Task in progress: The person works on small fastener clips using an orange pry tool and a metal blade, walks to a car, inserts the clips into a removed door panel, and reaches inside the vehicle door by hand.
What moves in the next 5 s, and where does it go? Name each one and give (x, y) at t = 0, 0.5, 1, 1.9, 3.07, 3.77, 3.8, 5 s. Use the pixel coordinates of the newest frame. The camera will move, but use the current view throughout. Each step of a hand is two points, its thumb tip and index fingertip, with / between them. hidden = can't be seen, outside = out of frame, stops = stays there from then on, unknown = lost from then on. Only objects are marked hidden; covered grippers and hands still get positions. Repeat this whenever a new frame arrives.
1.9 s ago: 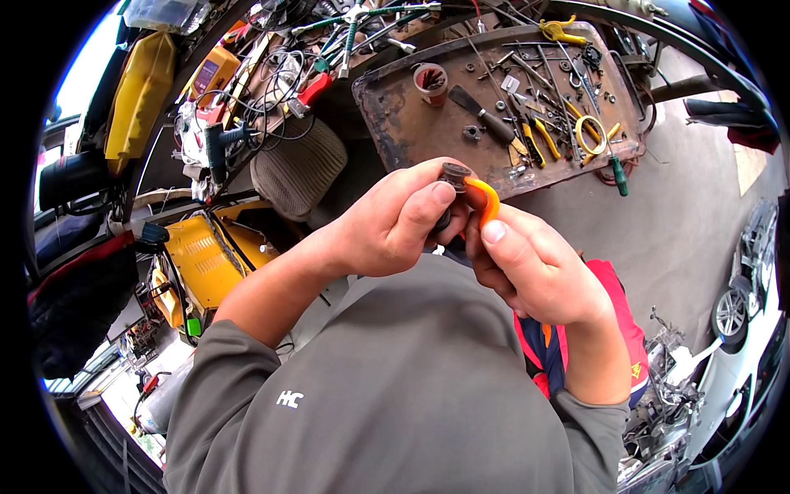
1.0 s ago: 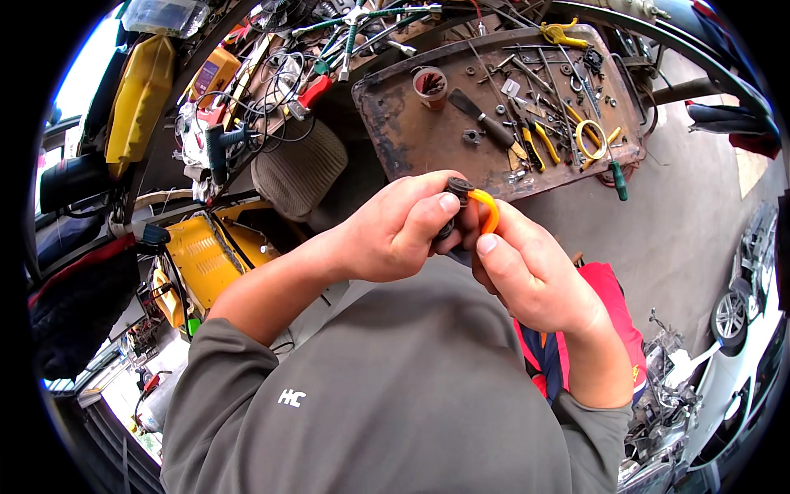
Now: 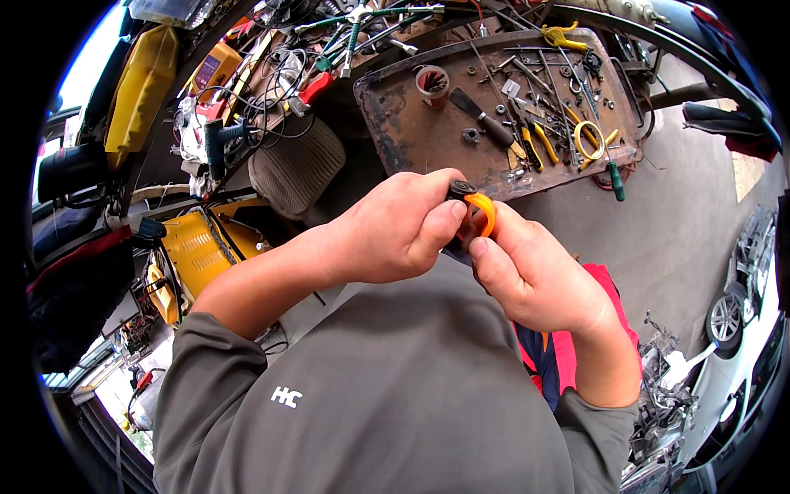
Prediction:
orange plastic pry tool: (488, 216) (491, 212) (491, 214) (492, 214) (486, 218) (457, 205) (455, 201) (468, 144)
black fastener clip: (460, 190) (458, 187) (455, 191) (460, 188) (459, 193) (458, 178) (456, 177) (357, 229)
left hand: (463, 210)/(457, 210) (456, 206)/(457, 213) (459, 206)/(468, 228) (455, 206)/(463, 221) (457, 210)/(460, 220) (454, 181)/(469, 201) (453, 178)/(469, 198) (354, 223)/(362, 242)
right hand: (475, 241)/(478, 235) (477, 244)/(454, 238) (477, 250)/(456, 245) (474, 246)/(464, 235) (474, 249)/(467, 234) (478, 222)/(479, 213) (478, 220)/(479, 210) (364, 245)/(357, 223)

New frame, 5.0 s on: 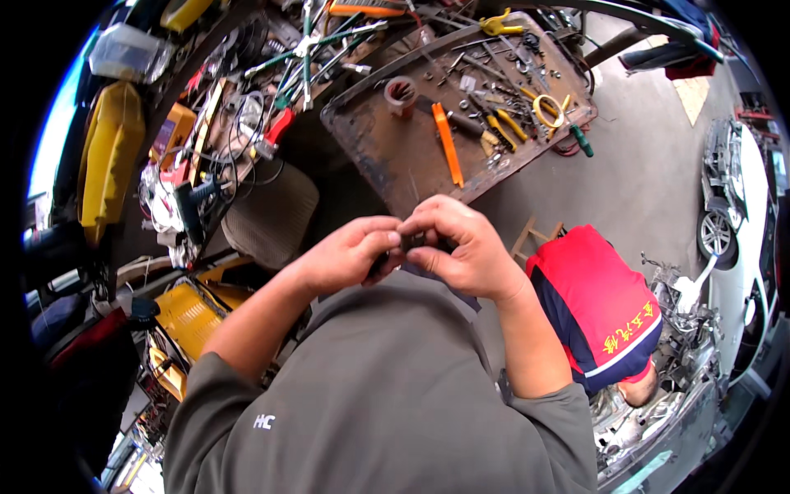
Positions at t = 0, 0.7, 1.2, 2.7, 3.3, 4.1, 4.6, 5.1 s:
black fastener clip: (405, 241) (307, 249) (306, 245) (317, 290) (314, 306) (308, 308) (307, 309) (310, 292)
black fastener clip: hidden hidden hidden (305, 289) (304, 306) (295, 311) (294, 313) (296, 294)
left hand: (398, 236)/(409, 254) (297, 249)/(299, 262) (298, 249)/(306, 252) (317, 304)/(319, 293) (315, 320)/(320, 311) (307, 325)/(312, 312) (306, 323)/(310, 313) (308, 303)/(313, 300)
right hand: (416, 255)/(407, 233) (307, 264)/(311, 240) (307, 255)/(303, 237) (324, 298)/(313, 287) (323, 317)/(313, 308) (318, 315)/(309, 310) (316, 316)/(310, 310) (320, 300)/(312, 289)

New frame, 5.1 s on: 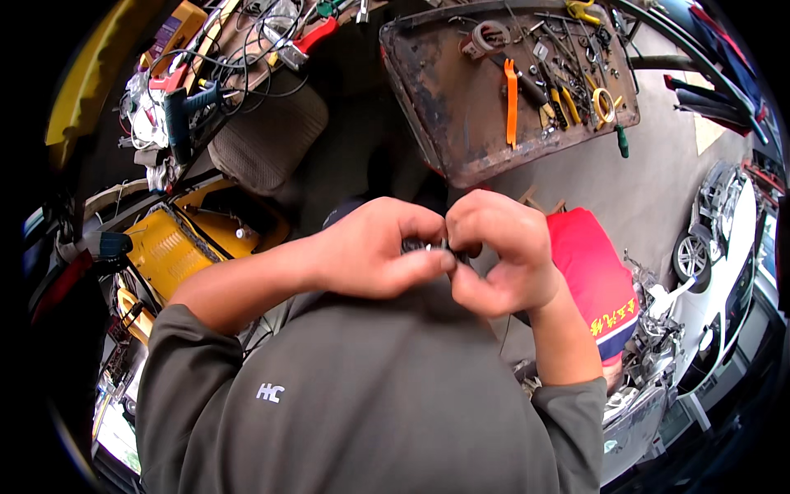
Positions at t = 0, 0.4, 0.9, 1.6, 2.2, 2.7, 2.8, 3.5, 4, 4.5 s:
black fastener clip: (446, 247) (456, 152) hidden hidden hidden hidden hidden hidden hidden hidden
black fastener clip: (412, 246) (348, 207) (217, 271) (298, 150) (441, 141) (420, 153) (425, 157) (470, 183) stops
thin metal blade: (467, 132) hidden hidden hidden hidden hidden hidden (497, 182) (484, 192) (481, 186)
left hand: (439, 264)/(439, 258) (362, 185)/(377, 188) (227, 281)/(235, 276) (303, 161)/(311, 151) (433, 135)/(452, 137) (411, 153)/(417, 153) (419, 163)/(422, 160) (468, 185)/(464, 175) stops
right hand: (465, 260)/(467, 247) (467, 148)/(453, 148) unknown

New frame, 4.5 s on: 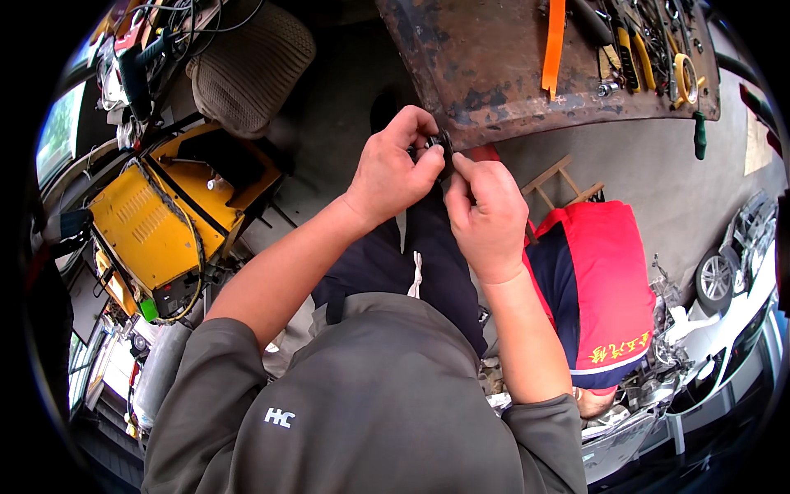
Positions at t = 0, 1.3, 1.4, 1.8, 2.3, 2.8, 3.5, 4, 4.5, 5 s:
black fastener clip: (437, 144) (429, 137) (428, 136) (423, 134) (420, 128) (417, 131) (417, 132) (418, 133) (420, 138) hidden
thin metal blade: (451, 151) (448, 139) (447, 137) (445, 133) (442, 128) (442, 139) (440, 134) (439, 134) (442, 145) (442, 134)
left hand: (436, 150)/(431, 134) (435, 136)/(436, 130) stops

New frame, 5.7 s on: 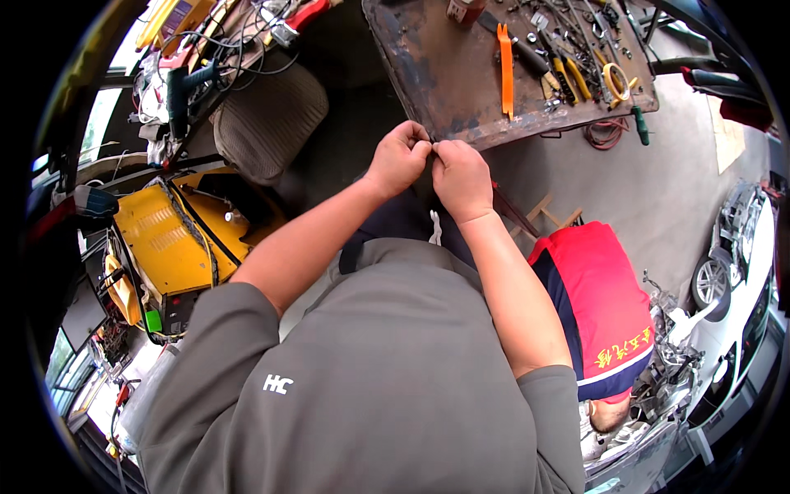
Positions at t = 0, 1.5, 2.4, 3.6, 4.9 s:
black fastener clip: hidden outside (431, 77) (420, 76) (423, 80)
thin metal blade: (433, 141) outside (440, 75) (434, 76) (439, 80)
left hand: (427, 143)/(427, 142) outside (432, 78)/(431, 72) (428, 78)/(428, 73) (430, 84)/(431, 79)
right hand: (437, 155)/(440, 157) outside (441, 90)/(443, 79) (437, 92)/(438, 82) (440, 95)/(441, 89)

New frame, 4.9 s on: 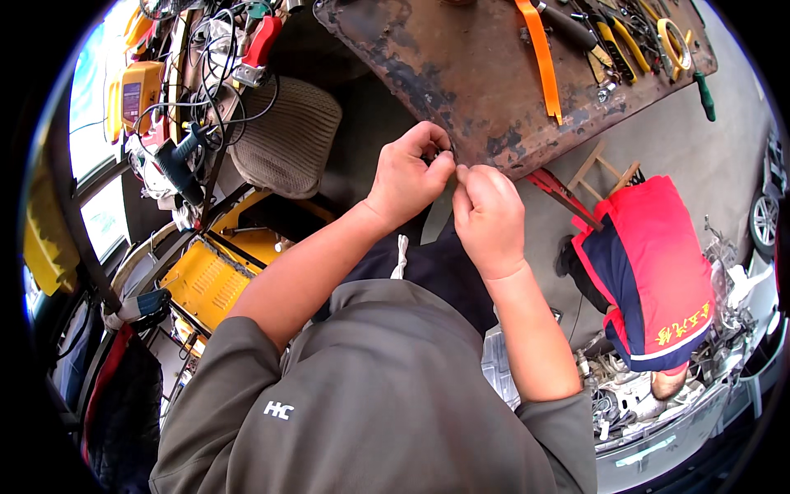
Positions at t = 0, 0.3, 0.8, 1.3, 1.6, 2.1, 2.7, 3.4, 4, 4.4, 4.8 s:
black fastener clip: (434, 152) (437, 150) (433, 148) hidden hidden hidden hidden (460, 270) (537, 429) (554, 457) (558, 477)
thin metal blade: (456, 157) (456, 150) (454, 146) (450, 141) (451, 155) (449, 157) (438, 161) (466, 261) (542, 460) (571, 480) (575, 485)
left hand: (445, 155)/(444, 148) (445, 154)/(446, 146) (442, 152)/(443, 144) (442, 152)/(441, 144) (444, 159)/(441, 154) (439, 163)/(440, 155) (433, 167)/(432, 162) (457, 275)/(450, 257) (525, 440)/(533, 417) (542, 457)/(558, 458) (538, 479)/(562, 477)
right hand: (462, 181)/(461, 173) (463, 177)/(463, 169) (461, 171)/(460, 165) (457, 164)/(459, 162) (459, 180)/(459, 174) (462, 179)/(457, 172) (448, 180)/(448, 176) (492, 288)/(486, 260) (573, 459)/(574, 469) (597, 467)/(606, 488) (596, 472)/(597, 493)

